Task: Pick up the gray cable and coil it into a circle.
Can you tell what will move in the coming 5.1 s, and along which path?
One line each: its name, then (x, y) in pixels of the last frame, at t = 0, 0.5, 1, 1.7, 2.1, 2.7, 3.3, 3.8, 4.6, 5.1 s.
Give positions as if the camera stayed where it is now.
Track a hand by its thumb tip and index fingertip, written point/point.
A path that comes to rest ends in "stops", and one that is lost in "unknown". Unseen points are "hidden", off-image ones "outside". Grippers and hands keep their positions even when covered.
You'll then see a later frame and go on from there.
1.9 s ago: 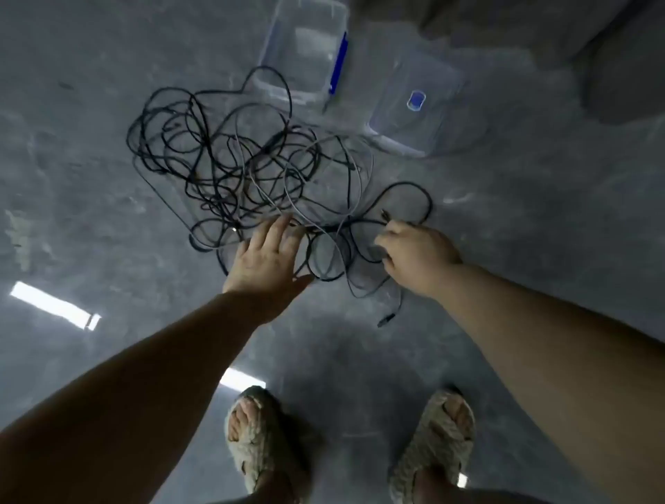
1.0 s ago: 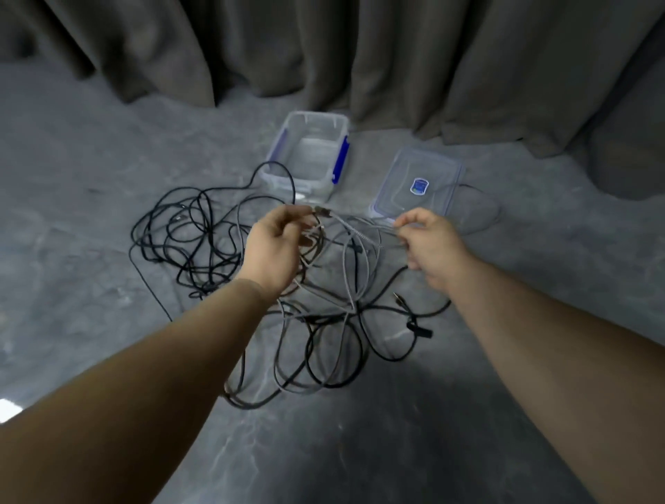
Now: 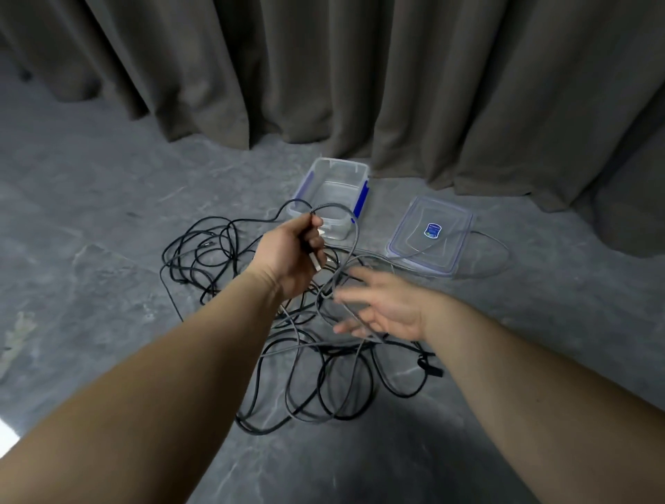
gray braided cable: (340, 275) (346, 286) (349, 276) (344, 247) (299, 219) (293, 231) (316, 202) hidden hidden hidden
left hand: (309, 218)/(317, 224) (328, 233)/(344, 243) (324, 221)/(336, 234) (262, 204)/(250, 222) (191, 209)/(181, 216) (277, 215)/(279, 235) (279, 122)/(284, 158) unknown
right hand: (331, 301)/(336, 275) (341, 254)/(331, 252) (360, 222)/(354, 221) (344, 259)/(349, 248) (346, 241)/(349, 242) (298, 231)/(289, 225) (308, 132)/(292, 141) unknown

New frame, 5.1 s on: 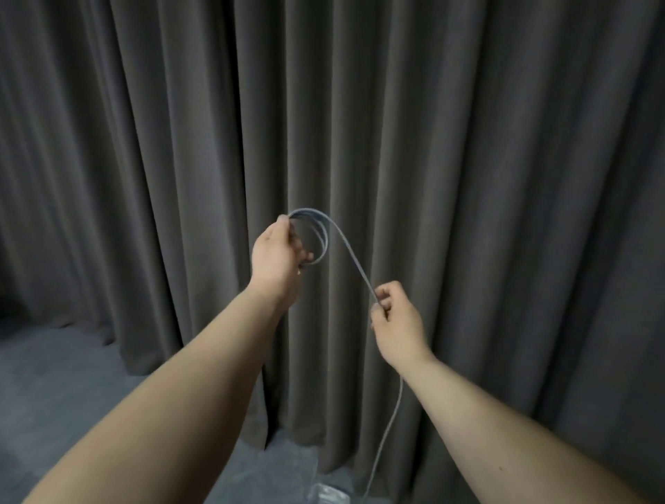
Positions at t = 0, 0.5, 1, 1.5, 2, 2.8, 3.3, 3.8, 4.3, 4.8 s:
gray braided cable: (322, 237) (321, 232) (317, 244) (331, 237) (333, 249) (331, 250) (334, 255) (331, 249) (332, 251) (312, 237)
left hand: (285, 220)/(290, 234) (306, 211)/(309, 230) (298, 215)/(294, 237) (319, 231)/(328, 246) (321, 228)/(328, 245) (315, 223)/(326, 211) (314, 224)/(329, 219) (315, 224)/(328, 216) (314, 227)/(329, 216) (279, 208)/(293, 204)
right hand: (377, 303)/(373, 297) (322, 263)/(312, 261) (328, 234)/(330, 232) (347, 215)/(328, 236) (344, 237)/(338, 229) (342, 237)/(339, 215) (344, 235)/(342, 224) (324, 274)/(338, 208) (311, 279)/(337, 210) (338, 283)/(334, 278)

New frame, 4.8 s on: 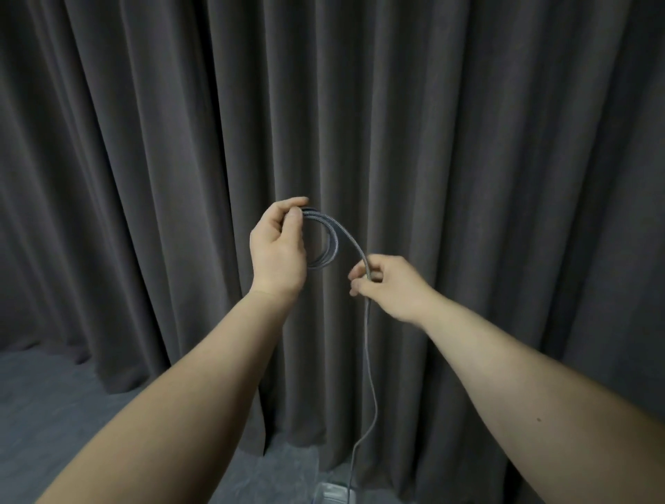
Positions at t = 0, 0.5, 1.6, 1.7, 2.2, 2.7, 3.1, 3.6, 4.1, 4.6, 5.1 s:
gray braided cable: (326, 239) (275, 229) (333, 266) (339, 261) (346, 257) (343, 252) (308, 228) (289, 236) (328, 259) (323, 256) (327, 259)
left hand: (291, 210)/(307, 205) (240, 205)/(254, 196) (310, 230)/(333, 237) (317, 229)/(340, 231) (321, 222)/(350, 223) (319, 218)/(343, 215) (276, 199)/(294, 193) (267, 208)/(282, 200) (305, 232)/(333, 234) (296, 226)/(320, 226) (304, 221)/(329, 227)
right hand: (354, 285)/(351, 280) (369, 255)/(378, 273) (346, 236)/(345, 235) (351, 231)/(351, 228) (355, 236)/(350, 238) (354, 231)/(344, 226) (347, 292)/(345, 287) (348, 266)/(350, 267) (320, 237)/(334, 231) (350, 246)/(357, 248) (334, 239)/(351, 247)

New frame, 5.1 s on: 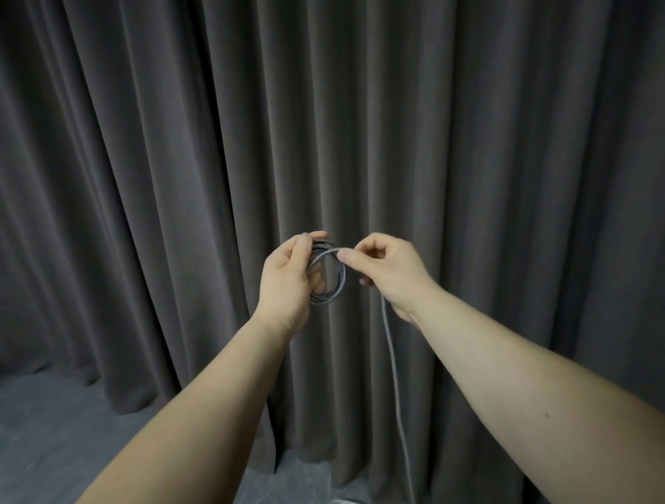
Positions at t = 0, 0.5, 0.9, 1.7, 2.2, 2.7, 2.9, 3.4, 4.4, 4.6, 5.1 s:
gray braided cable: (329, 271) (353, 275) (349, 255) (344, 251) (352, 261) (344, 256) (310, 239) (288, 246) (342, 264) (340, 265) (346, 267)
left hand: (305, 236)/(330, 240) (339, 250)/(356, 250) (322, 229)/(339, 229) (313, 225)/(330, 222) (326, 230)/(344, 228) (311, 233)/(332, 226) (272, 219)/(291, 212) (266, 224)/(276, 214) (317, 226)/(334, 228) (319, 228)/(339, 233) (331, 234)/(340, 257)
right hand: (335, 251)/(351, 258) (340, 239)/(354, 256) (354, 241)/(349, 244) (340, 260)/(345, 219) (329, 298)/(343, 218) (324, 292)/(339, 213) (357, 305)/(344, 272) (336, 292)/(333, 296) (354, 235)/(345, 228) (349, 231)/(335, 239) (364, 231)/(364, 258)

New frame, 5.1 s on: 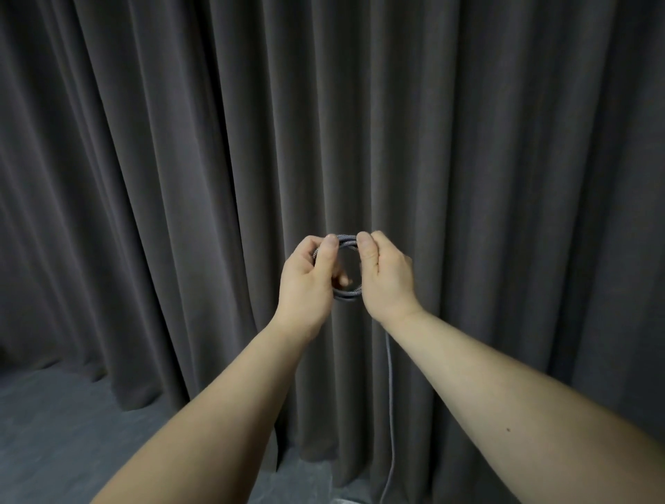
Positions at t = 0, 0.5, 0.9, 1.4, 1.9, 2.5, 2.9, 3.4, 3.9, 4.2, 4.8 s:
gray braided cable: (345, 267) (342, 270) (273, 246) (315, 258) (321, 272) (337, 261) (343, 265) (343, 262) (340, 263) (335, 259) (366, 257)
left hand: (330, 235)/(338, 256) (323, 236)/(334, 250) (237, 215)/(248, 233) (300, 237)/(306, 247) (295, 237)/(304, 262) (314, 236)/(323, 249) (329, 240)/(334, 251) (327, 235)/(340, 246) (322, 239)/(339, 233) (321, 233)/(337, 228) (338, 259)/(358, 252)
right hand: (363, 232)/(363, 259) (349, 243)/(349, 261) (369, 272)/(370, 273) (305, 271)/(316, 265) (344, 274)/(347, 266) (344, 248)/(339, 219) (353, 241)/(344, 231) (353, 228)/(350, 244) (348, 241)/(345, 238) (320, 305)/(334, 209) (350, 291)/(364, 221)

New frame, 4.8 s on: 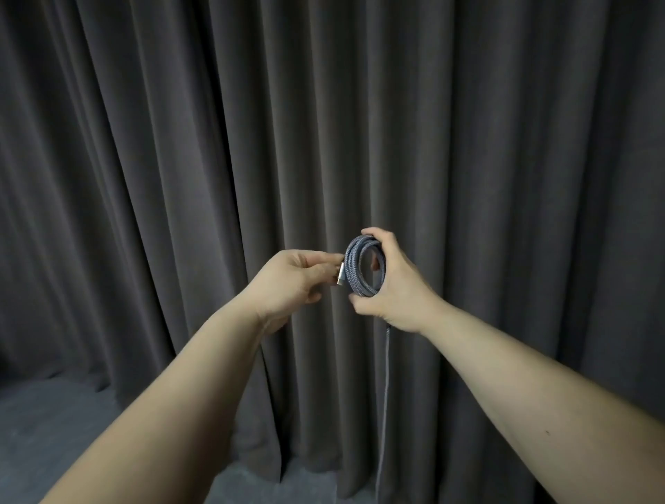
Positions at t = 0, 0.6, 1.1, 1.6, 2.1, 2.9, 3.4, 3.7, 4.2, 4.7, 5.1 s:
gray braided cable: (363, 266) (356, 266) (357, 274) (345, 284) (302, 256) (309, 262) (304, 285) (293, 290) (232, 278) (237, 277) (274, 298)
left hand: (335, 268)/(355, 262) (341, 264)/(355, 267) (360, 276)/(363, 272) (348, 253)/(350, 258) (266, 227)/(274, 236) (301, 249)/(309, 253) (276, 253)/(292, 262) (268, 263)/(283, 270) (200, 248)/(207, 265) (210, 245)/(217, 257) (259, 267)/(266, 279)
right hand: (348, 300)/(361, 231) (341, 307)/(349, 229) (346, 317)/(358, 235) (326, 320)/(346, 239) (348, 332)/(337, 316) (297, 292)/(305, 290) (322, 302)/(330, 287) (302, 263)/(307, 267) (290, 312)/(296, 302) (274, 313)/(265, 313) (252, 306)/(280, 292)

